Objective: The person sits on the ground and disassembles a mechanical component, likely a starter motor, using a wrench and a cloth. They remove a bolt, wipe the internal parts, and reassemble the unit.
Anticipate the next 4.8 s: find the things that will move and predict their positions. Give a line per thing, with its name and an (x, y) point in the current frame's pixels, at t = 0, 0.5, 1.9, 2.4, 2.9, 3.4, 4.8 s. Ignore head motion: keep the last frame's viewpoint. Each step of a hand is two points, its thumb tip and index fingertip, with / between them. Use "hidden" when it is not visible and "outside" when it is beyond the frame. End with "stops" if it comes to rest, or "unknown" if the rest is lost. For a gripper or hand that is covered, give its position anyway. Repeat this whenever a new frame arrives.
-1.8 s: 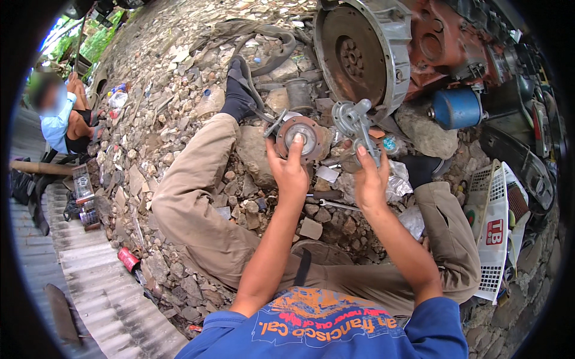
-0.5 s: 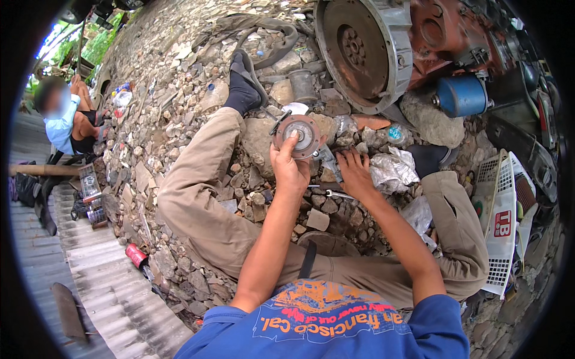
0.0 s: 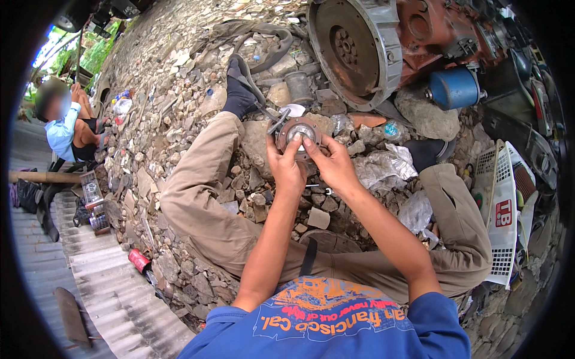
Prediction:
fuel pump body with round brown diaphragm and lever: (300, 138) (308, 142) (312, 173) (309, 173) (289, 160) (289, 156) (300, 152)
gray cast metal pump cover: hidden hidden hidden hidden (319, 156) (323, 163) (334, 150)
left hand: (297, 136)/(281, 123) (306, 140)/(287, 128) (318, 182)/(322, 169) (314, 174)/(318, 163) (289, 158)/(297, 156) (287, 155)/(295, 155) (312, 160)/(315, 147)
right hand: (306, 141)/(304, 137) (315, 140)/(315, 135) (314, 174)/(312, 163) (311, 170)/(309, 159) (326, 165)/(328, 152) (330, 180)/(328, 157) (363, 137)/(341, 133)

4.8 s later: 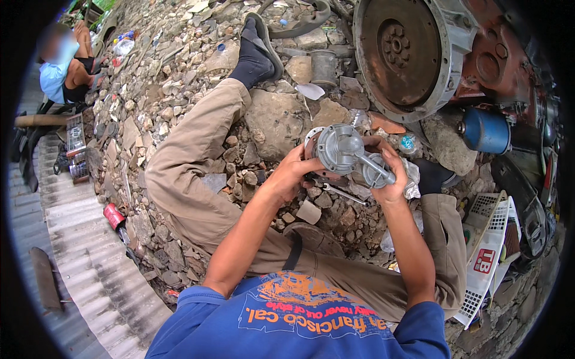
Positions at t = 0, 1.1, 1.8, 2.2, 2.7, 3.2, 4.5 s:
fuel pump body with round brown diaphragm and lever: (314, 145) (315, 158) (310, 161) (312, 153) (322, 159) (332, 162) (339, 163)
gray cast metal pump cover: (352, 155) (344, 155) (332, 160) (336, 161) (351, 160) (369, 164) (366, 165)
left hand: (327, 162)/(331, 143) (328, 151)/(332, 150) (311, 146)/(327, 148) (307, 150)/(329, 150) (303, 147)/(338, 153) (310, 149)/(334, 138) (328, 158)/(337, 139)
right hand: (388, 152)/(364, 138) (372, 149)/(356, 143) (339, 187)/(344, 148) (338, 186)/(350, 150) (340, 193)/(367, 132) (349, 199)/(379, 140) (346, 196)/(376, 147)

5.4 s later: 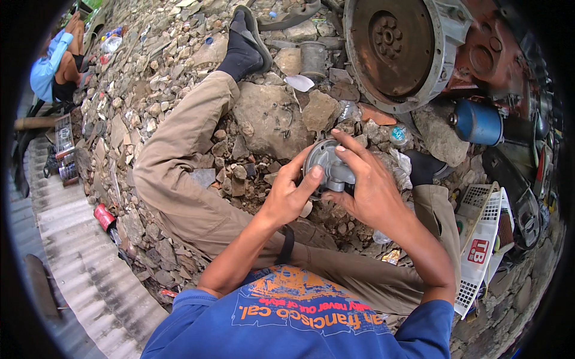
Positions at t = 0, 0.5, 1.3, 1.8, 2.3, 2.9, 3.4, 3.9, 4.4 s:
fuel pump body with round brown diaphragm and lever: (310, 167) (298, 185) (296, 193) (297, 183) (299, 184) (302, 182) (306, 174) (313, 175) (314, 175)
gray cast metal pump cover: (332, 166) (317, 175) (318, 184) (321, 172) (321, 173) (324, 169) (330, 167) (336, 161) (337, 161)
left hand: (319, 167)/(326, 145) (287, 154)/(321, 159) (298, 157)/(326, 172) (286, 154)/(318, 160) (295, 149)/(323, 169) (294, 152)/(322, 165) (296, 148)/(325, 164) (304, 143)/(334, 159) (307, 141)/(337, 153)
right hand: (328, 195)/(336, 150) (322, 203)/(326, 164) (329, 208)/(320, 183) (323, 201)/(327, 161) (328, 202)/(328, 168) (330, 197)/(331, 162) (328, 190)/(337, 152) (333, 181)/(344, 144) (337, 183)/(346, 145)

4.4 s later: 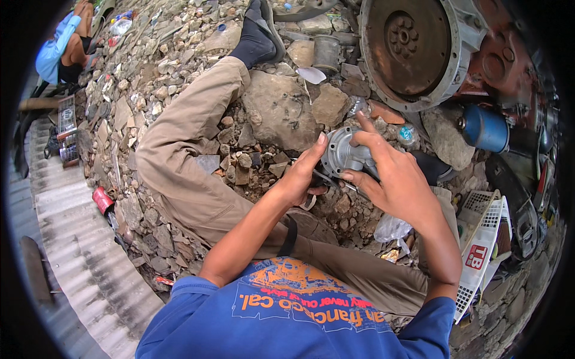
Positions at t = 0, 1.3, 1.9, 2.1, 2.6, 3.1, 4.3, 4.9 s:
fuel pump body with round brown diaphragm and lever: (323, 167) (321, 142) (337, 148) (336, 151) (334, 152) (342, 142) (340, 150) (340, 149)
left hand: (319, 131)/(347, 146) (288, 127)/(321, 140) (307, 130)/(338, 144) (307, 130)/(339, 141) (303, 129)/(338, 143) (318, 124)/(345, 139) (312, 126)/(346, 133) (324, 134)/(346, 127)
right hand: (348, 175)/(359, 138) (336, 161)/(344, 145) (342, 169)/(345, 148) (343, 171)/(344, 150) (343, 163)/(346, 143) (361, 158)/(361, 137) (344, 175)/(342, 157) (346, 176)/(344, 160)

